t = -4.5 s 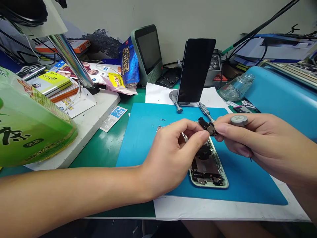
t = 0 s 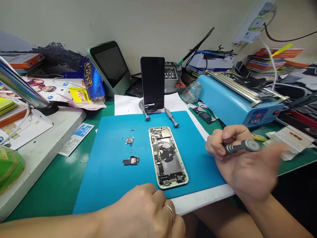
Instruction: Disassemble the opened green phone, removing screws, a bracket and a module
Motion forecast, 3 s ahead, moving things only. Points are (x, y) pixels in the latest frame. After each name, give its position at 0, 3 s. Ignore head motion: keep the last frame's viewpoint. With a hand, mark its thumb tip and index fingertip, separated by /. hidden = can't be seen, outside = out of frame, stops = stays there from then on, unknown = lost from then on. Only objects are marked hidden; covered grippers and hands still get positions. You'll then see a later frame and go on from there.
gray precision screwdriver with dark grip: (240, 147) (197, 133)
left hand: (191, 232)/(166, 226) (174, 205)/(166, 178)

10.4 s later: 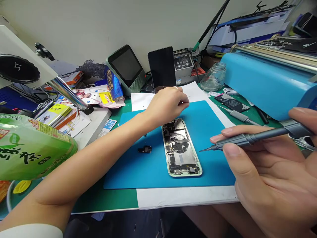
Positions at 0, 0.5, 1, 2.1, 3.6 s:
gray metal precision screwdriver: (254, 138) (254, 135) (259, 135) (255, 136) (195, 103)
left hand: (185, 102)/(186, 106) (184, 116)/(183, 115) (184, 119)/(174, 117) (180, 119)/(184, 118) (188, 217)/(173, 213)

